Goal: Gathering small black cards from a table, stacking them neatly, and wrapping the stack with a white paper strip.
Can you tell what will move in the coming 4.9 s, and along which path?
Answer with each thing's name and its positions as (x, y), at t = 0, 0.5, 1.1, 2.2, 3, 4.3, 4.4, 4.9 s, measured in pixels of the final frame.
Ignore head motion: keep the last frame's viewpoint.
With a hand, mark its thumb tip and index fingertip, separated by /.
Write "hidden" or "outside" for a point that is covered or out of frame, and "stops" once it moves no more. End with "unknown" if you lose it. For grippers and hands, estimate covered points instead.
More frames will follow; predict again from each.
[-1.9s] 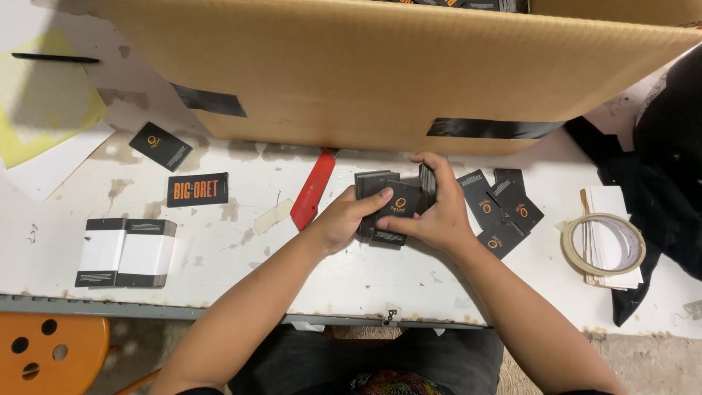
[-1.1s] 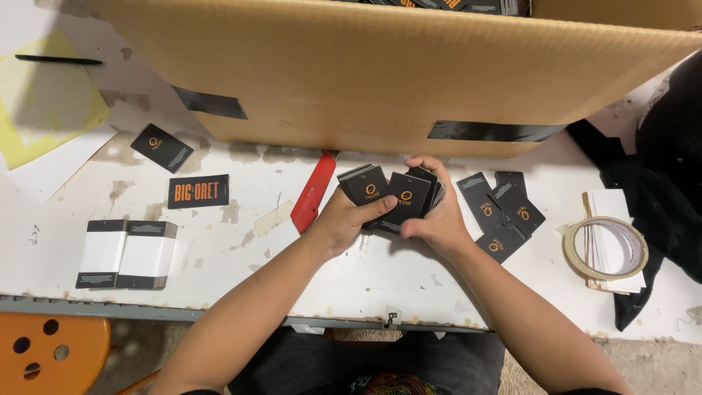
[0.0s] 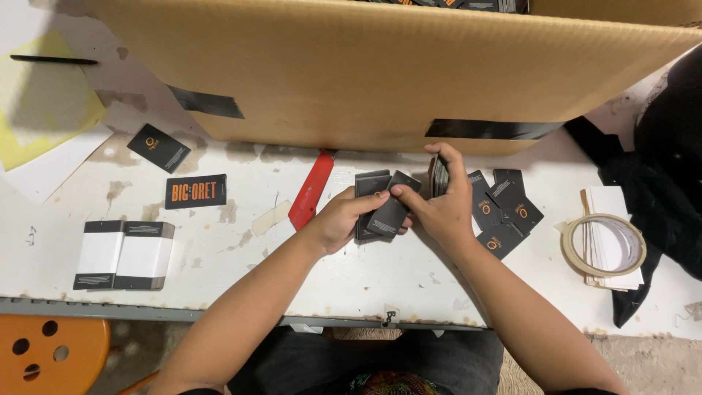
stack of black cards: (439, 177) (425, 186) (451, 178) (457, 168) (427, 192) (463, 175) (453, 180) (429, 187)
left hand: (388, 196)/(403, 198) (384, 187)/(405, 182) (389, 198)/(410, 191) (400, 187)/(400, 182) (397, 192)/(391, 196) (358, 170)/(405, 215) (341, 168)/(405, 213) (398, 192)/(400, 200)
right hand: (391, 187)/(432, 145) (375, 223)/(414, 148) (399, 189)/(447, 143) (432, 167)/(448, 136) (388, 234)/(422, 154) (443, 161)/(455, 142) (429, 173)/(441, 148) (384, 223)/(418, 150)

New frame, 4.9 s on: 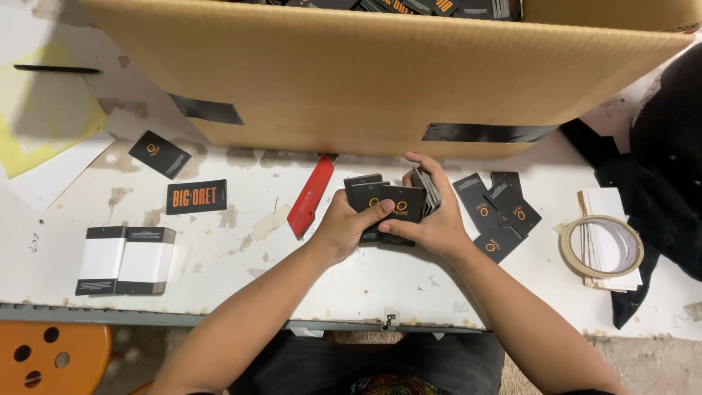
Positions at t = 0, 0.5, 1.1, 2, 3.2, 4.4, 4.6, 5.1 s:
stack of black cards: (424, 191) (466, 175) (430, 189) (447, 199) (437, 190) (429, 198) (416, 201) (431, 200)
handful of black cards: (375, 204) (370, 194) (379, 202) (391, 222) (387, 221) (360, 195) (359, 196) (368, 190)
left hand: (395, 197)/(396, 204) (383, 188)/(395, 178) (385, 188)/(395, 211) (400, 213)/(405, 242) (392, 212)/(409, 228) (367, 178)/(383, 185) (363, 177)/(382, 184) (366, 178)/(386, 169)
right hand: (381, 227)/(413, 154) (444, 173)/(468, 133) (374, 232)/(438, 137) (412, 203)/(422, 186) (411, 197)/(416, 175) (388, 224)/(417, 189) (381, 216)/(396, 181) (396, 204)/(411, 188)

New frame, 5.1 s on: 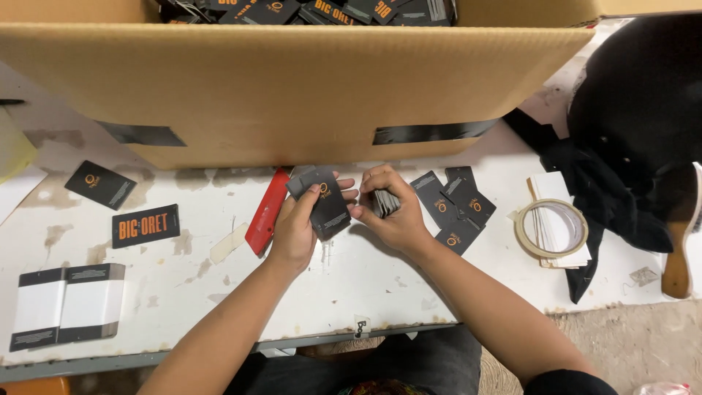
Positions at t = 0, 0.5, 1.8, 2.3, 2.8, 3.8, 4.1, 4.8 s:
stack of black cards: (383, 203) (389, 188) (387, 198) (373, 201) (386, 191) (392, 183) (368, 203) (355, 224)
handful of black cards: (321, 200) (323, 201) (305, 200) (318, 200) (335, 206) (333, 214) (347, 209) hidden
left hand: (318, 188)/(338, 176) (330, 188)/(334, 182) (291, 195)/(330, 186) (313, 196)/(344, 183) (349, 208)/(351, 203) (310, 189)/(339, 204) (337, 213)/(349, 215) (385, 255)/(358, 175)
right hand: (349, 211)/(363, 193) (364, 204)/(371, 162) (409, 202)/(386, 171) (342, 230)/(351, 176) (389, 240)/(376, 147) (374, 202)/(383, 156) (342, 251)/(357, 173) (348, 244)/(358, 188)

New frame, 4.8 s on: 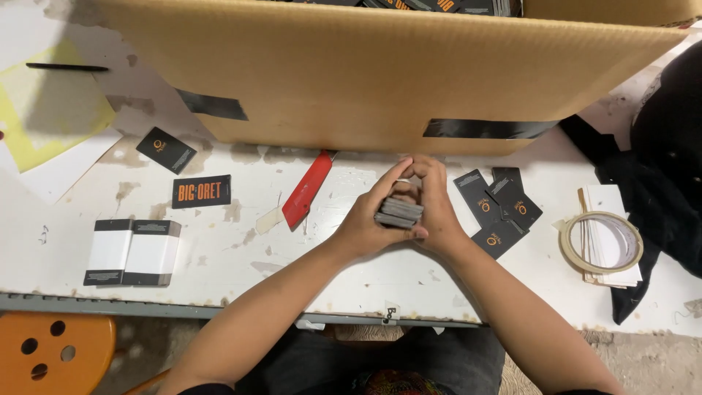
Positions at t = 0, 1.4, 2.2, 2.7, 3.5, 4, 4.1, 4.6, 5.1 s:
stack of black cards: (399, 212) (387, 244) (383, 238) (389, 243) (399, 249) (387, 250) (387, 248) (396, 250) (396, 249)
left hand: (427, 245)/(409, 164) (372, 211)/(377, 195) (366, 218)/(366, 197) (363, 221)/(376, 201) (364, 223)/(375, 206) (378, 267)/(377, 242) (377, 264)/(374, 239) (375, 234)/(382, 240) (373, 231)/(385, 242)
right hand: (391, 230)/(405, 178) (394, 254)/(392, 229) (409, 218)/(399, 207) (411, 231)/(393, 223) (395, 263)/(404, 236) (395, 263)/(413, 235) (395, 262)/(413, 234) (394, 272)/(418, 220) (436, 238)/(416, 227)

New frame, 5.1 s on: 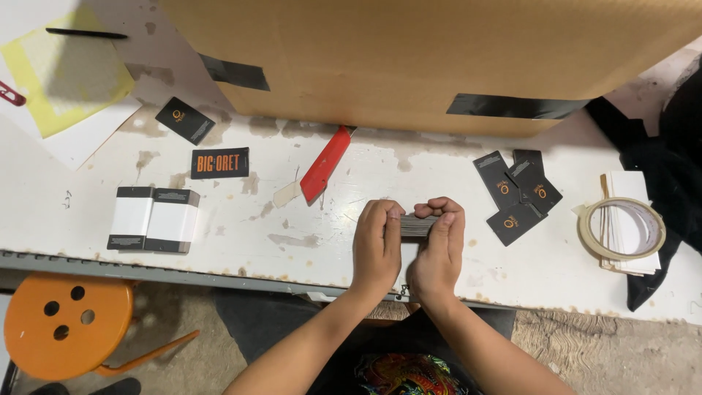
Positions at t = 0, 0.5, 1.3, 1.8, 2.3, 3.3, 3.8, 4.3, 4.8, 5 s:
stack of black cards: (414, 226) (413, 226) (403, 225) (406, 222) (408, 222) (426, 231) (397, 242) (411, 236) (424, 230) (424, 231)
left hand: (391, 207)/(402, 218) (394, 206)/(403, 209) (415, 267)/(389, 194) (405, 239)/(376, 194) (406, 218)/(381, 195) (408, 244)/(413, 223) (410, 251)/(396, 258) (422, 248)/(413, 232) (431, 251)/(420, 219) (436, 251)/(424, 219)
right hand: (454, 216)/(434, 204) (438, 214)/(428, 204) (413, 234)/(419, 212) (413, 234)/(421, 212) (414, 236)/(425, 209) (426, 242)/(454, 192) (392, 203)/(378, 154) (373, 203)/(364, 163) (414, 256)/(416, 212) (420, 254)/(424, 212)

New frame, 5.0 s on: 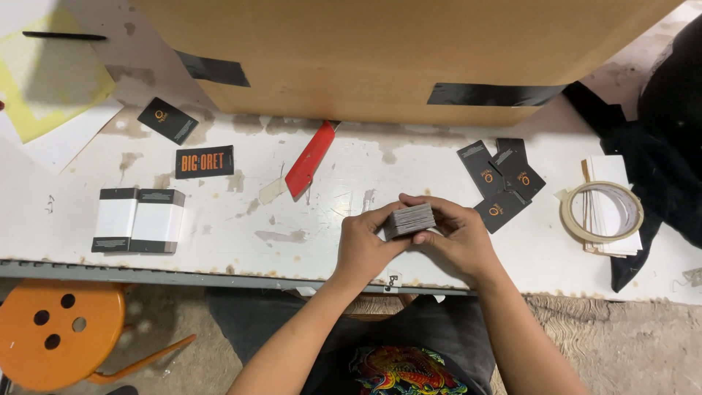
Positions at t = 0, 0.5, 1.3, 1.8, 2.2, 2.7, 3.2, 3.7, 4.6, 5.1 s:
stack of black cards: (409, 221) (400, 219) (382, 225) (412, 212) (413, 213) (412, 216) (414, 217) (385, 223) (398, 226) (395, 217)
left hand: (421, 240)/(409, 208) (416, 254)/(388, 200) (390, 228)/(388, 210) (395, 230)/(390, 208) (398, 231)/(391, 210) (353, 226)/(354, 180) (412, 232)/(410, 205) (406, 231)/(398, 219) (397, 241)/(384, 220) (394, 237)/(381, 211)
right hand: (405, 243)/(408, 202) (417, 219)/(419, 213) (375, 186)/(366, 152) (417, 230)/(412, 188) (418, 223)/(417, 198) (422, 227)/(421, 199) (430, 221)/(430, 196) (409, 217)/(404, 213) (403, 237)/(410, 209) (405, 230)/(410, 203)

